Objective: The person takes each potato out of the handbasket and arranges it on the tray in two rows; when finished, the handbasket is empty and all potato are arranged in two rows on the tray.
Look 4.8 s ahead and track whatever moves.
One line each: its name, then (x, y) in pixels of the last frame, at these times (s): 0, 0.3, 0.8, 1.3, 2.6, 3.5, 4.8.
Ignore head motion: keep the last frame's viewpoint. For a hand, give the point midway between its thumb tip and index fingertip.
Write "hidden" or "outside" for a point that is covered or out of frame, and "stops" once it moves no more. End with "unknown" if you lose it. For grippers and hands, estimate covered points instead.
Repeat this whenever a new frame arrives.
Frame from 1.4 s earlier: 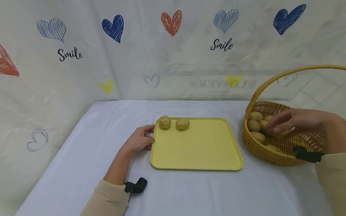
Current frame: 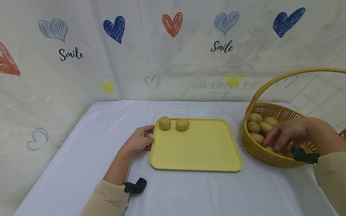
yellow potato: (273, 151) (273, 150) (274, 151) (274, 149) (268, 131) (260, 125) (245, 119)
right hand: (276, 149) (277, 150) (277, 150) (276, 146) (275, 126) (267, 120) (254, 115)

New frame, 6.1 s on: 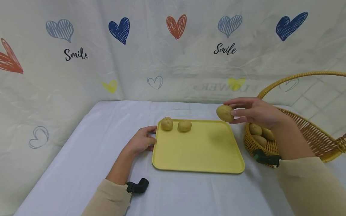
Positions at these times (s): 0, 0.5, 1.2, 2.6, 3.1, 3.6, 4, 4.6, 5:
yellow potato: (225, 113) (219, 114) (205, 122) (203, 125) stops
right hand: (233, 109) (225, 109) (210, 119) (209, 122) (211, 119) (212, 117) (215, 114) (224, 110) (231, 109)

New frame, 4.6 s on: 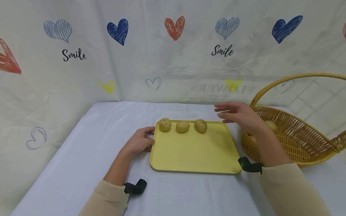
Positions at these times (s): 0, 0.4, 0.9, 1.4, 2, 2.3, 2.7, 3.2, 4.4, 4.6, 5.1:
right hand: (222, 111) (229, 109) (237, 111) (248, 112) (259, 115) (262, 116) (265, 122) (265, 135) (259, 143) (259, 142) (260, 136)

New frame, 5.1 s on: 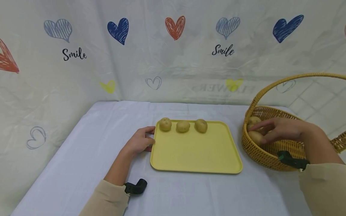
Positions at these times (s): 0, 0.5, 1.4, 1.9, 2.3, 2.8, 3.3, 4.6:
brownish oval potato: (256, 138) (256, 135) (253, 128) (249, 125) (242, 124) (235, 125) (223, 123) (216, 125)
right hand: (261, 136) (262, 132) (261, 126) (256, 124) (250, 122) (243, 124) (229, 123) (220, 125)

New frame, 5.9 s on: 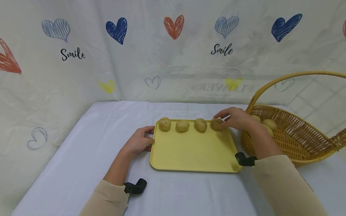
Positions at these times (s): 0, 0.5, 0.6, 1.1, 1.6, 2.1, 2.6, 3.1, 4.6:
right hand: (221, 123) (225, 121) (225, 121) (229, 118) (237, 115) (246, 116) (254, 114) (260, 113) (270, 127)

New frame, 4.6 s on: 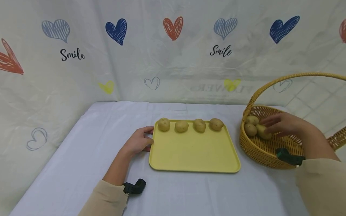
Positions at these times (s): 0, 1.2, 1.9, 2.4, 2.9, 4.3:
long yellow potato: (264, 131) (264, 130) (263, 123) (260, 120) (257, 120) (236, 120)
right hand: (268, 127) (268, 128) (266, 121) (264, 117) (261, 117) (240, 118)

